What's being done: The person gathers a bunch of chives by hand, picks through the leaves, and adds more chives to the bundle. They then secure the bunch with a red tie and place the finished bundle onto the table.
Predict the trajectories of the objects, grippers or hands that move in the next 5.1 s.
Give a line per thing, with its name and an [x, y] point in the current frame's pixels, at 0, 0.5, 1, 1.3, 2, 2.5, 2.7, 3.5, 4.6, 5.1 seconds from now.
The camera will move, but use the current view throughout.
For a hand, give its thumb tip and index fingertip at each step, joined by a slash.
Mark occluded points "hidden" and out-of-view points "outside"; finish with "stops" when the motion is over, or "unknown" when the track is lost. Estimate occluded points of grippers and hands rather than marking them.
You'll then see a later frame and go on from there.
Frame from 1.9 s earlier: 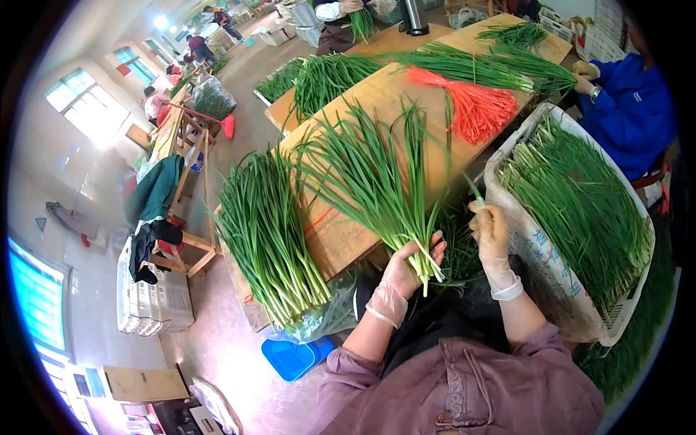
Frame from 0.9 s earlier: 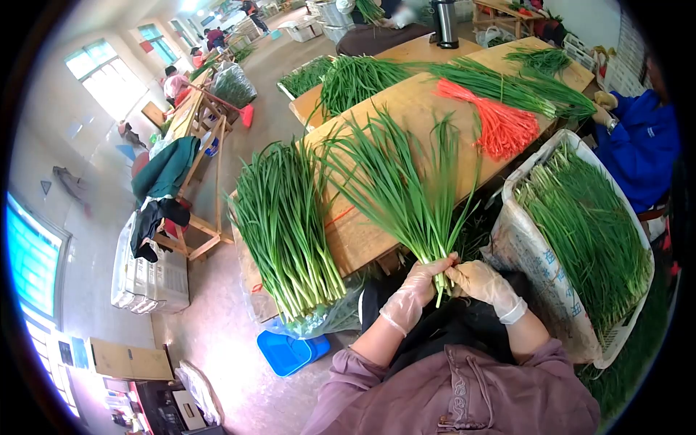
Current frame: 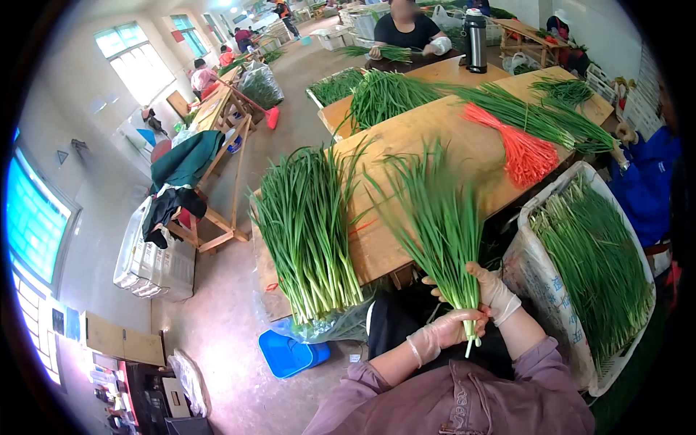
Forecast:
small handful of chives: [446, 245] [431, 151] [446, 119] [416, 112] [455, 152] [473, 193] [471, 193] [475, 206] [428, 139] [427, 212]
left hand: [479, 313]/[488, 311] [479, 189]/[469, 171] [467, 164]/[455, 130] [453, 142]/[445, 133] [450, 135]/[431, 126] [457, 293]/[457, 279] [463, 267]/[456, 262] [468, 260]/[451, 233] [448, 177]/[446, 175] [451, 255]/[453, 246]
right hand: [461, 269]/[439, 266] [452, 241]/[452, 193] [440, 188]/[430, 160] [446, 222]/[443, 170] [453, 220]/[445, 210] [475, 225]/[467, 225] [466, 233]/[462, 233] [479, 255]/[468, 244] [434, 223]/[437, 213] [446, 280]/[442, 272]

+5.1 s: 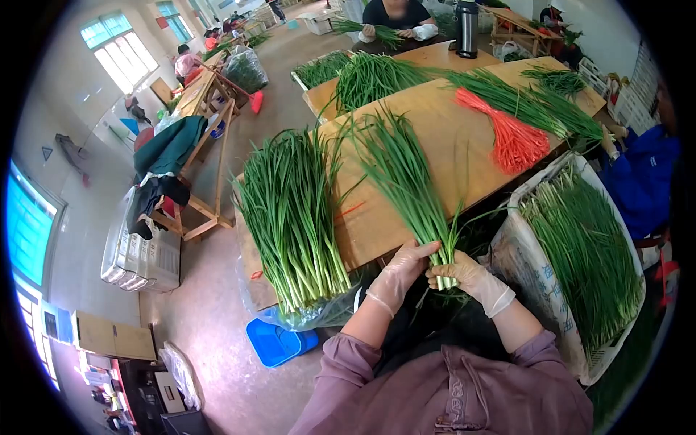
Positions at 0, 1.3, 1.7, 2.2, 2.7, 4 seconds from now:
small handful of chives: [413, 196] [425, 213] [432, 230] [354, 196] [268, 215] hidden
left hand: [439, 240]/[440, 231] [449, 262]/[457, 259] [455, 279]/[467, 275] [386, 301]/[388, 266] [245, 264]/[240, 247] [314, 234]/[313, 212]
right hand: [435, 266]/[430, 257] [545, 209]/[543, 206] [479, 258]/[443, 262] [332, 181]/[319, 178] [247, 200]/[242, 198] [361, 205]/[361, 192]

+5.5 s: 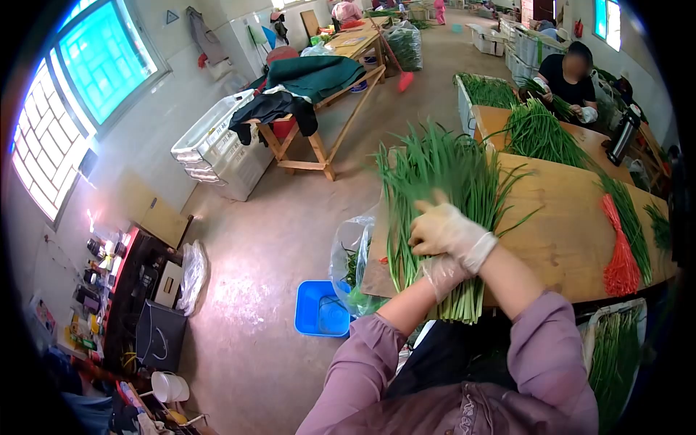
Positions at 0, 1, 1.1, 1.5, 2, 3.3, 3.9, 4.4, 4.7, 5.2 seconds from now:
large bundle of chives: [440, 212] [440, 212] [440, 212] [440, 212] [440, 212] [468, 232] [477, 237] [470, 237] [465, 241] [464, 238]
single red tie: hidden [517, 256] [517, 258] [510, 255] [502, 249] [426, 240] [443, 257] [434, 243] [425, 246] [429, 248]
left hand: [490, 261]/[495, 247] [393, 244]/[393, 246] [401, 239]/[399, 242] [411, 237]/[407, 238] [408, 236]/[401, 235] [422, 225]/[424, 233] [439, 248]/[437, 251] [432, 243]/[431, 244] [420, 243]/[418, 245] [421, 245]/[418, 243]
right hand: [423, 246]/[425, 241] [425, 251]/[423, 243] [422, 254]/[423, 247] [532, 235]/[533, 227] [508, 251]/[510, 249] [441, 249]/[439, 242] [456, 262]/[453, 256] [444, 246]/[446, 245] [436, 245]/[436, 244] [435, 249]/[432, 245]

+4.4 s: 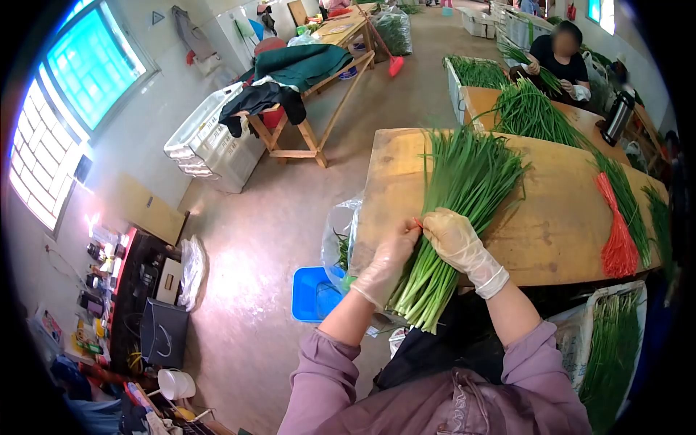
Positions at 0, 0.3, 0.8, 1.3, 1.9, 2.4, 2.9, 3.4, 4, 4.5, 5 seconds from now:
large bundle of chives: [457, 217] [451, 221] [450, 219] [449, 216] [448, 217] [456, 215] [453, 216] [455, 211] [479, 215] [471, 215] [473, 218]
single red tie: [419, 224] [410, 227] [414, 229] [415, 230] [420, 224] [443, 242] [432, 229] [435, 230] [438, 237] [439, 243] [450, 250]
left hand: [417, 224]/[417, 225] [405, 224]/[403, 226] [406, 226]/[403, 224] [413, 229]/[407, 218] [412, 227]/[414, 222] [416, 229]/[421, 220] [422, 275]/[409, 212] [438, 255]/[420, 215] [453, 268]/[439, 203] [449, 254]/[425, 222] [466, 225]/[459, 220]
right hand: [429, 226]/[430, 225] [420, 225]/[421, 224] [420, 230]/[417, 225] [418, 230]/[420, 226] [430, 229]/[422, 213] [427, 227]/[422, 219] [436, 220]/[436, 219] [455, 239]/[458, 235] [459, 231]/[456, 229] [463, 261]/[464, 257] [487, 229]/[468, 223]

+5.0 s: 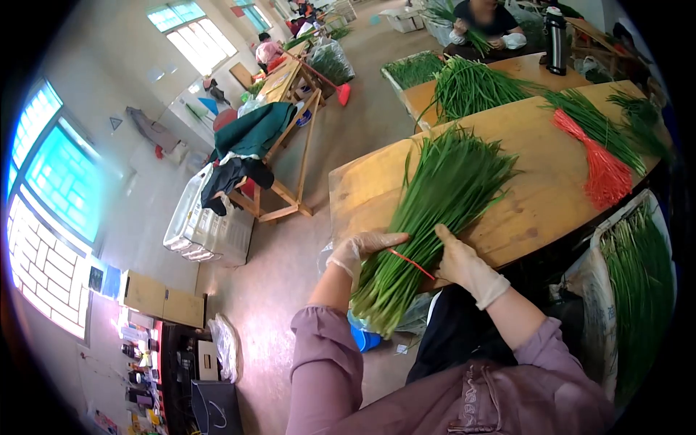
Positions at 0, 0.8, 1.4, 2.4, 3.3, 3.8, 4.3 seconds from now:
large bundle of chives: [427, 223] [424, 113] [420, 119] [427, 121] [450, 211] [448, 213] [446, 126]
single red tie: [411, 262] [446, 242] [454, 230] [451, 216] [454, 215] [460, 215] hidden
left hand: [411, 237]/[412, 232] [437, 274]/[411, 212] [469, 249]/[448, 212] [468, 249]/[451, 214] [456, 253]/[461, 260] [441, 221]/[449, 222] [468, 225]/[416, 159]
right hand: [438, 230]/[423, 230] [480, 243]/[478, 185] [462, 254]/[460, 200] [451, 268]/[449, 217] [460, 275]/[457, 259] [460, 214]/[461, 216] [463, 209]/[462, 158]

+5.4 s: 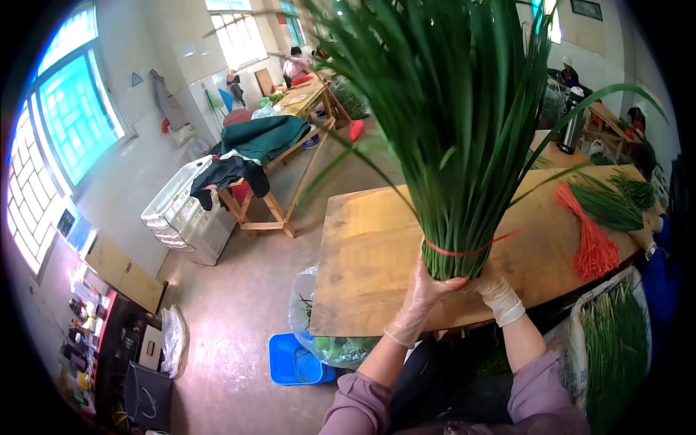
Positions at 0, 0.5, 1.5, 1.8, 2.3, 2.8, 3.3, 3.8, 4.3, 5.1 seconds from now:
large bundle of chives: [455, 158] [466, 167] [479, 176] [481, 174] [468, 187] [471, 254] [465, 252] [468, 260] [468, 257] [469, 252]
single red tie: [457, 253] [462, 275] [467, 287] [468, 279] [463, 254] [452, 271] [454, 279] [451, 286] [458, 282] hidden
left hand: [466, 278]/[435, 235] [465, 293]/[447, 248] [470, 300]/[453, 259] [469, 298]/[453, 258] [469, 290]/[451, 258] [437, 294]/[410, 262] [448, 295]/[440, 261] unknown
right hand: [453, 290]/[455, 246] [461, 296]/[463, 258] [468, 304]/[473, 265] [468, 306]/[468, 271] [453, 302]/[459, 278] [467, 303]/[468, 305] [467, 287]/[477, 284] [451, 295]/[458, 303] [457, 286]/[466, 287] [441, 258]/[437, 272]

